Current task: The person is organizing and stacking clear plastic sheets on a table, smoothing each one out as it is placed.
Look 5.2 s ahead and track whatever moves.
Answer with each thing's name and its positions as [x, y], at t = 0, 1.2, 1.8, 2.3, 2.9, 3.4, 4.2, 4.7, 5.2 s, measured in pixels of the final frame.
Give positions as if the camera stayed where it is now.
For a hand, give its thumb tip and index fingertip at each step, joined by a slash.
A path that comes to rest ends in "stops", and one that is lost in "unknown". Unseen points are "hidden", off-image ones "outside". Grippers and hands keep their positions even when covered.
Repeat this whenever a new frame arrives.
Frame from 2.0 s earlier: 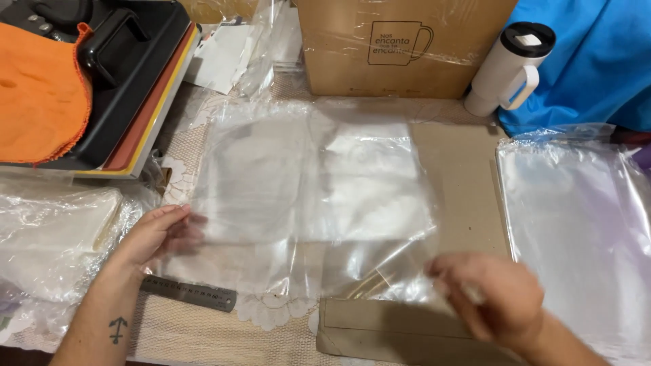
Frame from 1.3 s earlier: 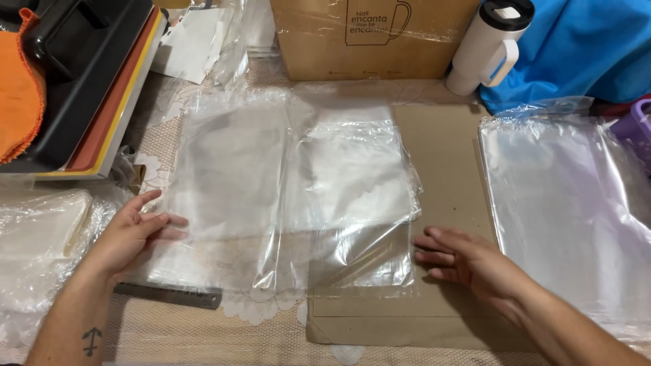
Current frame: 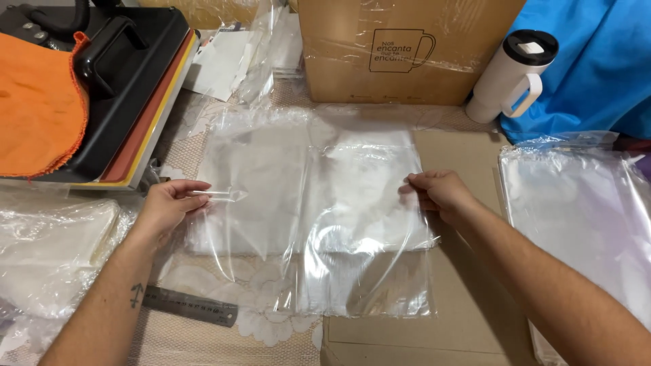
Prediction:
clear plastic sheet: [305, 229] [312, 188] [308, 183] [309, 184] [307, 189] [307, 189] [307, 189] hidden hidden
clear plastic sheet: hidden hidden hidden hidden [593, 257] [586, 260] [491, 259] [380, 187] [289, 201]
left hand: [206, 199]/[206, 184] [213, 179]/[200, 163] [206, 221]/[179, 182] [230, 197]/[209, 170] [546, 329]/[559, 276] [557, 316]/[553, 268] [403, 194]/[407, 205] [297, 108]/[305, 85] [199, 153]/[198, 145]
right hand: [409, 177]/[407, 185] [401, 133]/[402, 137] [402, 149]/[417, 143] [404, 162]/[416, 136] [568, 310]/outside [598, 316]/[613, 291] [493, 292]/[505, 288] [500, 287]/[515, 287] [469, 265]/[472, 258]

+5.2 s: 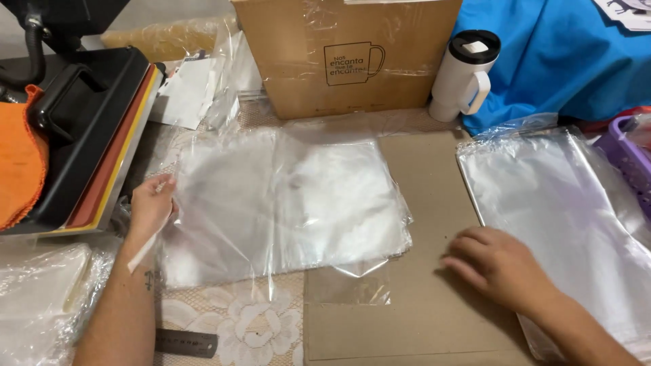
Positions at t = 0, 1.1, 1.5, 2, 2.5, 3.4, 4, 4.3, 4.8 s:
clear plastic sheet: [270, 219] [272, 219] [269, 220] [282, 202] [280, 201] [285, 207] stops
clear plastic sheet: hidden hidden hidden hidden hidden [559, 239] [554, 238] [561, 242] [570, 248]
left hand: [173, 182]/[171, 174] [184, 210]/[180, 180] [178, 212]/[176, 183] [184, 209]/[183, 181] [188, 210]/[173, 184] [537, 290]/[515, 233] [538, 290]/[516, 236] [535, 284]/[515, 236] [436, 190]/[471, 204]
right hand: [446, 263]/[448, 256] [394, 205]/[395, 185] [369, 160]/[378, 150] [365, 128]/[368, 122] [366, 124]/[374, 110] [528, 190]/[561, 159] [560, 184]/[568, 186] [565, 210]/[582, 167] [459, 175]/[449, 163]

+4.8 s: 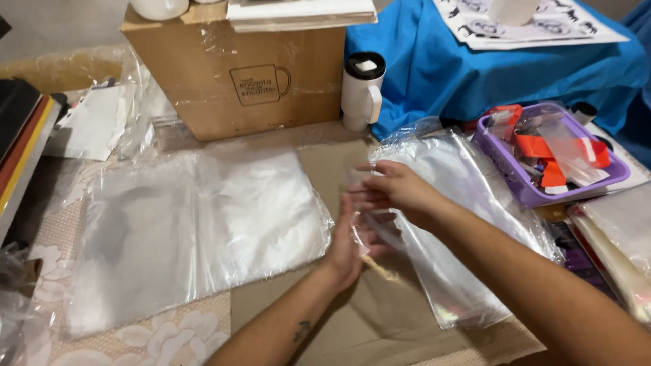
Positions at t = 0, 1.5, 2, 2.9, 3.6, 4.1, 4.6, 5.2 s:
clear plastic sheet: [442, 229] [369, 246] [322, 251] [203, 237] [196, 234] [198, 228] [206, 226] [197, 219]
left hand: [343, 194]/[380, 203] [293, 247]/[285, 207] [243, 222]/[249, 171] [94, 243]/[84, 206] [110, 194]/[100, 166] [101, 204]/[88, 171] [104, 205]/[91, 175] [141, 203]/[116, 183]
right hand: [362, 178]/[357, 169] [379, 226]/[390, 233] [385, 227]/[406, 233] [305, 225]/[306, 209] [285, 169]/[297, 152] [281, 162]/[291, 154] [283, 146]/[289, 133] [284, 154]/[291, 127]

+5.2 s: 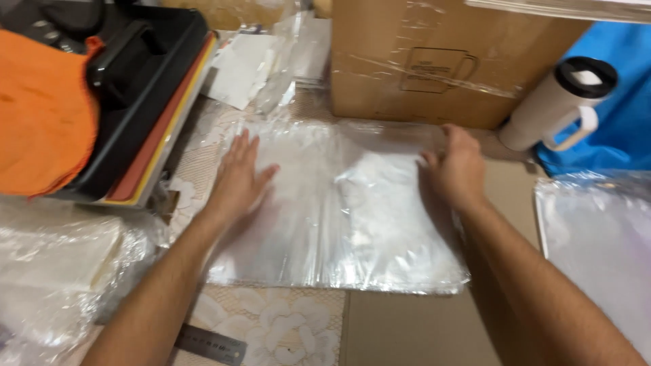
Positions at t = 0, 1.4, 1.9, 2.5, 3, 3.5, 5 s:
clear plastic sheet: [334, 205] [348, 227] [348, 227] [348, 227] [348, 227] [348, 227] hidden
clear plastic sheet: hidden [607, 308] [630, 317] [640, 324] [621, 315] [554, 301] [319, 218]
left hand: [276, 168]/[257, 140] outside/[596, 306] [638, 339]/[598, 289] [557, 258]/[558, 255] [511, 208]/[509, 215] [473, 216]/[470, 219] [231, 167]/[218, 149]
right hand: [426, 155]/[445, 127] [618, 248]/outside [634, 270]/[626, 268] [570, 280]/[578, 281] outside [537, 290]/[538, 285] [453, 264]/[457, 243]

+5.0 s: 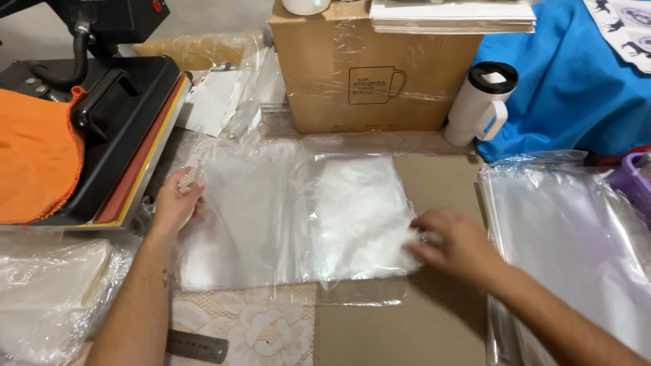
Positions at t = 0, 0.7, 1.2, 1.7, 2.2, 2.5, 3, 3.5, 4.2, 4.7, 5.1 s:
clear plastic sheet: [295, 226] [284, 229] [292, 227] [292, 219] [295, 212] [296, 211] [290, 210] [297, 220] stops
clear plastic sheet: hidden hidden hidden hidden hidden hidden hidden hidden [581, 276] [568, 275] [560, 273]
left hand: [207, 186]/[194, 171] [205, 202]/[201, 181] [205, 201]/[199, 180] [204, 202]/[200, 181] [212, 203]/[194, 174] [214, 206]/[195, 176] [298, 166]/[289, 149] [254, 180]/[228, 166] [554, 330]/[537, 268] [550, 307]/[528, 256] [521, 296]/[507, 251]
right hand: [411, 247]/[413, 228] [383, 307]/[372, 290] [401, 190]/[399, 179] [377, 167]/[384, 161] [382, 141]/[381, 136] [388, 139]/[387, 132] [299, 163]/[298, 148] [341, 172]/[366, 149] [551, 231]/[577, 207] [569, 252]/[580, 218] [566, 241]/[593, 213]

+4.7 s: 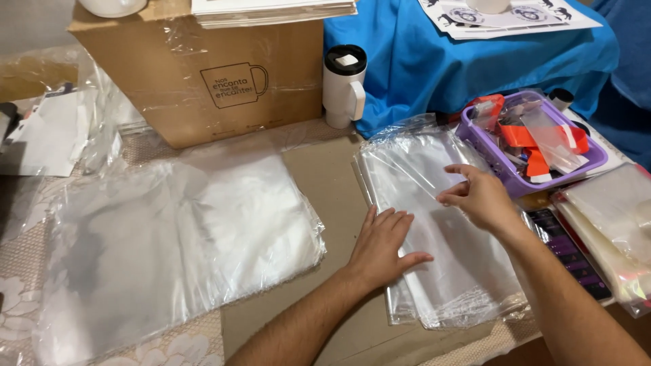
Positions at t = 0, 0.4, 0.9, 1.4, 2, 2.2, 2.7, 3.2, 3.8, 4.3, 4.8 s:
clear plastic sheet: [442, 224] [440, 223] [442, 225] [449, 227] [377, 248] [370, 238] [313, 234] [192, 268] [198, 268] [194, 267] [184, 248]
left hand: [432, 257]/[412, 216] [412, 254]/[396, 217] [411, 255]/[396, 225] [406, 251]/[393, 223] [294, 234]/[293, 225] [281, 218]/[284, 226] [230, 173]/[238, 175] [26, 206]/[38, 214] [56, 253]/[58, 249] [56, 258]/[53, 250] [59, 259]/[36, 238]
right hand: [441, 204]/[445, 172] [441, 194]/[455, 165] [427, 193]/[444, 164] [440, 219]/[450, 232] [357, 227]/[356, 231] [363, 246]/[376, 249] [382, 250]/[403, 249] [357, 236]/[371, 234] [283, 227]/[282, 188] [288, 170]/[289, 161] [276, 140]/[280, 140]

